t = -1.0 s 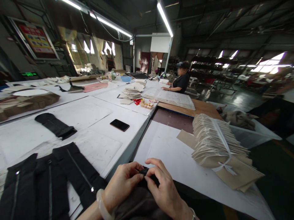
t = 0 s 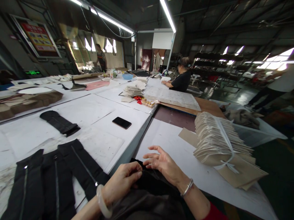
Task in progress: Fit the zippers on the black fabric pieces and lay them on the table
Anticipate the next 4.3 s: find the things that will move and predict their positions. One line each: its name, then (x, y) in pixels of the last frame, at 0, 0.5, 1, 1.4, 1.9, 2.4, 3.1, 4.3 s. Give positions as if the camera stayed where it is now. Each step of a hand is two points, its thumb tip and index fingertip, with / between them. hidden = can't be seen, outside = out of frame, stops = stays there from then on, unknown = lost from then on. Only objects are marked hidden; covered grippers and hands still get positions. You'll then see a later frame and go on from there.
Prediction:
black fabric piece with zipper: (149, 178) (139, 172) (132, 193) outside outside outside outside outside
left hand: (144, 173)/(141, 178) (128, 153)/(124, 160) unknown
right hand: (150, 162)/(149, 151) (155, 181)/(156, 185) (142, 192)/(145, 188) outside (123, 190)/(113, 174) outside/(107, 203) (109, 210)/(108, 216) (110, 216)/outside

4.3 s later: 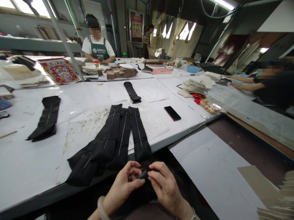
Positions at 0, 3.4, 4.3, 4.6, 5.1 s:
black fabric piece with zipper: (143, 186) (229, 182) (220, 200) (213, 199) (214, 202)
right hand: (154, 176)/(147, 176) (242, 201)/(232, 197) (225, 213)/(228, 219) (215, 209)/(218, 214) (209, 210)/outside

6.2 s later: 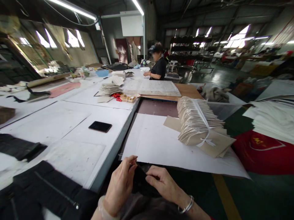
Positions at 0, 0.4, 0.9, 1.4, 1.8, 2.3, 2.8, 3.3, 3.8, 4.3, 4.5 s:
black fabric piece with zipper: (142, 182) (140, 180) (137, 177) (132, 183) (133, 186) (131, 186) (132, 188) (134, 188) (134, 184) (136, 180) (133, 180)
left hand: (134, 166)/(137, 159) (133, 167)/(135, 153) (130, 168)/(126, 150) (130, 171)/(129, 153) (131, 177)/(130, 156) (131, 176)/(127, 155) (127, 176)/(125, 156) (126, 177)/(125, 157) (126, 173)/(124, 156) unknown
right hand: (145, 177)/(146, 184) (140, 169)/(144, 178) (140, 168)/(145, 177) (141, 174)/(132, 174) (143, 179)/(134, 174) (137, 166)/(132, 172) (134, 169)/(132, 173) (132, 172)/(130, 174) (132, 171)/(129, 173) (127, 165)/(128, 159) (130, 158)/(131, 164)

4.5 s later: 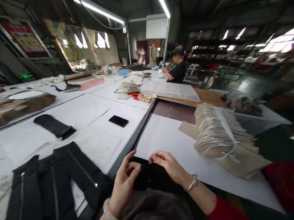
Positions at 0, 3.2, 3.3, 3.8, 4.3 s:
black fabric piece with zipper: (152, 177) (137, 197) (140, 192) (113, 180) (51, 195)
right hand: (151, 155)/(149, 162) (143, 194)/(141, 178) (147, 171)/(141, 152) (129, 161)/(126, 168) (44, 210)/(50, 195)

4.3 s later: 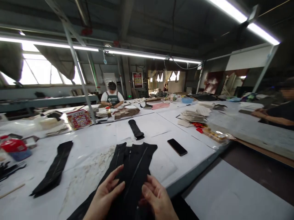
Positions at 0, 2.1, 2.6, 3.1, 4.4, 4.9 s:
black fabric piece with zipper: (134, 177) (111, 171) stops

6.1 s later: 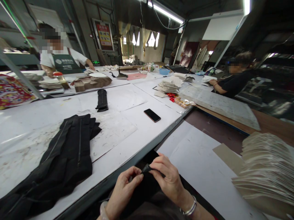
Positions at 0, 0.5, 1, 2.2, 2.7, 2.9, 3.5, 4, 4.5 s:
black fabric piece with zipper: (146, 183) (148, 185) (149, 186) (137, 185) (136, 188) (135, 185) (137, 185) (134, 186) (115, 169)
left hand: (144, 174)/(141, 179) (147, 175)/(144, 177) (149, 172)/(146, 174) (136, 171)/(131, 175) (140, 171)/(136, 168) (136, 168)/(137, 162) (136, 166)/(138, 161) (137, 172)/(144, 164) (112, 128)/(119, 109)
right hand: (152, 169)/(149, 170) (154, 169)/(151, 174) (151, 167)/(152, 169) (144, 167)/(145, 172) (142, 168)/(143, 173) (142, 171)/(144, 175) (145, 170)/(147, 176) (144, 172)/(147, 163) (115, 170)/(119, 172)

